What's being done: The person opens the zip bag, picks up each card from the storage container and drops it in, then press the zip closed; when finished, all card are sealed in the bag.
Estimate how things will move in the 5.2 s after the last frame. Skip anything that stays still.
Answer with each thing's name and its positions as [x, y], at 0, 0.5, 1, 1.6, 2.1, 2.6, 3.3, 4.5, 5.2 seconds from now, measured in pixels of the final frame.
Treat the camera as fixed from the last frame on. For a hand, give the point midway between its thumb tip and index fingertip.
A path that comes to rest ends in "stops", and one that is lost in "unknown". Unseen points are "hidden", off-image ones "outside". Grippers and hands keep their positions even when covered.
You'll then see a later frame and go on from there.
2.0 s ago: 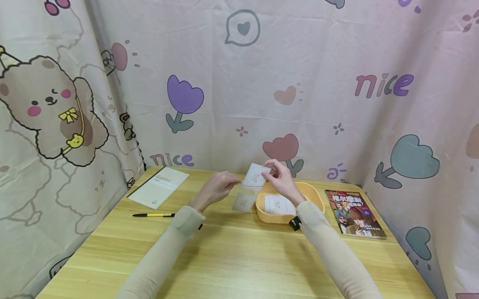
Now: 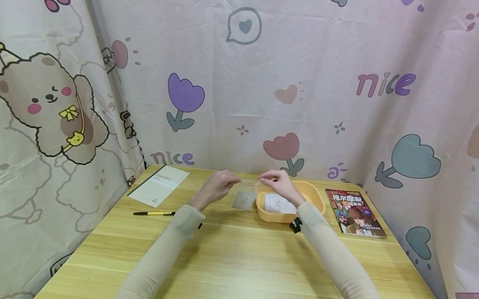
white paper card: [280, 203] [280, 203] [280, 203] [280, 203] [281, 204] [280, 202] [280, 198] [277, 177] [269, 168]
right hand: [256, 180] [267, 185] [272, 196] [272, 203] [271, 204] [272, 198] [275, 187] [281, 169] [275, 163]

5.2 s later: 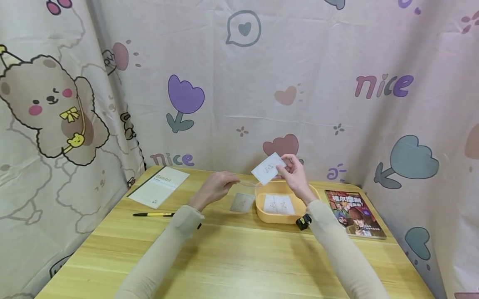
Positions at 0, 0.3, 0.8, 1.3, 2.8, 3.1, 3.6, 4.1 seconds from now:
white paper card: [269, 169] [262, 167] [258, 172] [258, 174] [248, 191] [247, 192] [247, 195] [244, 201]
right hand: [275, 164] [268, 163] [262, 168] [262, 168] [251, 181] stops

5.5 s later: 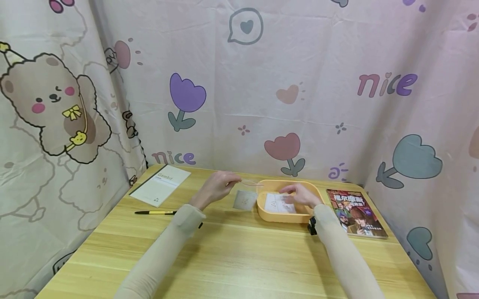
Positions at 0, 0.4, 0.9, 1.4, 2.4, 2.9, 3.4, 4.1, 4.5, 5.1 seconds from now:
white paper card: [282, 203] [282, 203] [282, 203] [284, 202] [284, 201] [285, 197] [283, 192] [280, 183] [276, 179] [270, 170]
right hand: [279, 199] [280, 205] [279, 205] [280, 203] [281, 202] [283, 189] [284, 186] [279, 176] [278, 171] [275, 163]

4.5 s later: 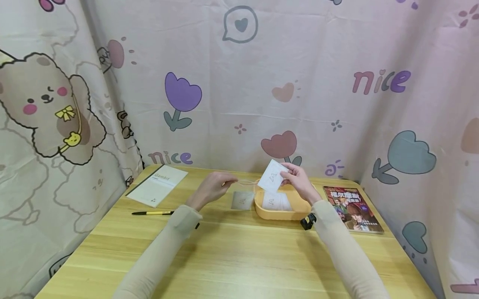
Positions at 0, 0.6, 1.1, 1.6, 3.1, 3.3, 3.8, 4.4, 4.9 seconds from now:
white paper card: [273, 177] [267, 168] [259, 165] [255, 172] [246, 191] [245, 192] [245, 193] [242, 200] hidden
right hand: [275, 169] [272, 161] [265, 160] [259, 167] [250, 181] [249, 182] [250, 182] [255, 180] [263, 183]

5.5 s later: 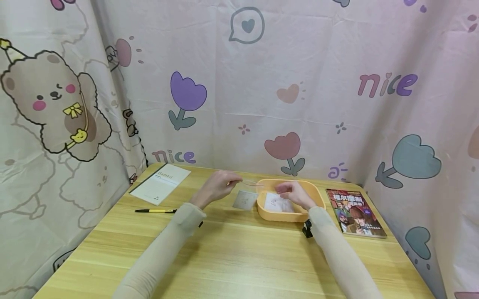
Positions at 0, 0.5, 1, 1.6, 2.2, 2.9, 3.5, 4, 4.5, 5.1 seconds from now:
white paper card: [279, 203] [279, 203] [279, 203] [279, 203] [278, 203] [277, 200] [276, 194] [277, 186] [276, 176] [267, 167]
right hand: [274, 194] [275, 200] [273, 203] [273, 203] [273, 203] [274, 202] [277, 190] [279, 180] [279, 172] [272, 166]

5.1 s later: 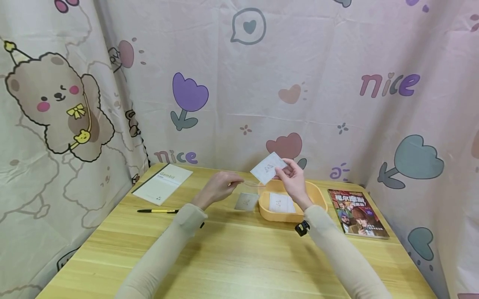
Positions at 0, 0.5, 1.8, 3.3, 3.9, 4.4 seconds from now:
white paper card: [269, 168] [264, 167] [252, 188] [247, 196] stops
right hand: [273, 166] [269, 166] [257, 180] [255, 184] stops

